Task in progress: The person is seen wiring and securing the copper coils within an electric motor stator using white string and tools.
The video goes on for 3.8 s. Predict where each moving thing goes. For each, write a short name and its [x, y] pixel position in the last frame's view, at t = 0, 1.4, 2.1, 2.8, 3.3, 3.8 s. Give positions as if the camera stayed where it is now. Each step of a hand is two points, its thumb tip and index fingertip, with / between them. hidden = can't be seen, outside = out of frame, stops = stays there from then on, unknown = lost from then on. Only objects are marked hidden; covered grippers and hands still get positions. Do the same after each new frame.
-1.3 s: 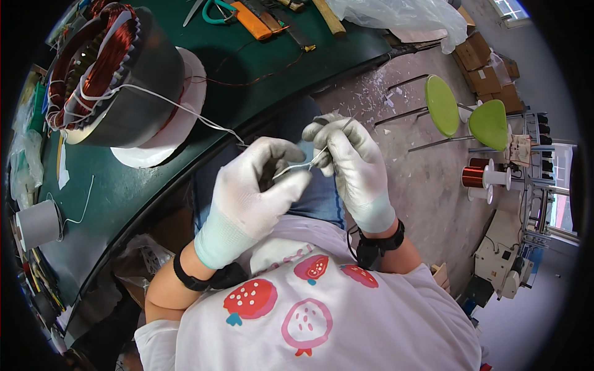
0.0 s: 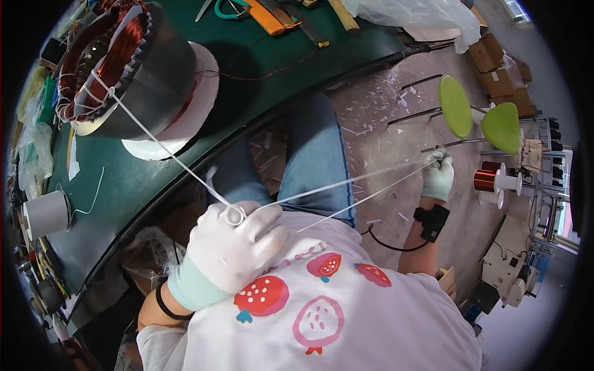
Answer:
white lacing string: [232, 213] [117, 106] [116, 101] [107, 119] [216, 123] [255, 143]
motor stator with copper coils: [128, 72] [128, 72] [128, 72] [133, 52] [129, 61] [144, 51]
thin metal lacing needle: hidden hidden [98, 80] [158, 50] hidden hidden
left hand: [272, 246]/[280, 234] [88, 84]/[72, 60] [149, 190]/[136, 175] [103, 108]/[96, 78] [100, 84]/[92, 73] [103, 89]/[108, 23]
right hand: [451, 152]/[445, 148] [126, 169]/[138, 182] [147, 61]/[150, 133] [112, 119]/[118, 167] [383, 130]/[376, 103] [409, 156]/[395, 132]

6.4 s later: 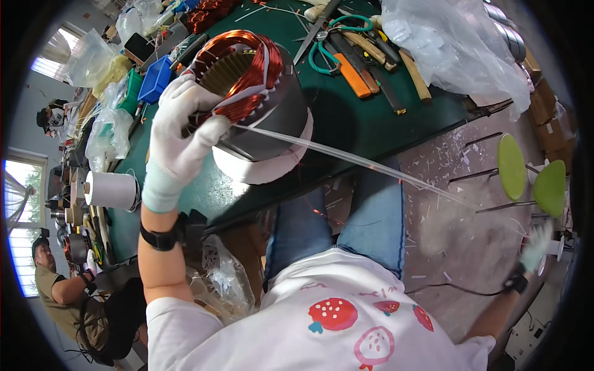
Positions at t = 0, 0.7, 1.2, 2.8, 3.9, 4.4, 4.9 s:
white lacing string: [357, 160] [347, 197] [264, 149] [408, 129] [328, 163] [344, 185] [321, 158]
left hand: [230, 123]/[217, 109] [188, 177]/[187, 162] [238, 129]/[232, 106] [245, 115]/[258, 102] [252, 117]/[237, 103] [237, 143]/[216, 99] unknown
right hand: [545, 230]/[544, 218] [514, 211]/[511, 203] [272, 117]/[272, 100] [551, 194]/[554, 186] [255, 183]/[257, 176] [514, 213]/[510, 203] [439, 174]/[427, 173]

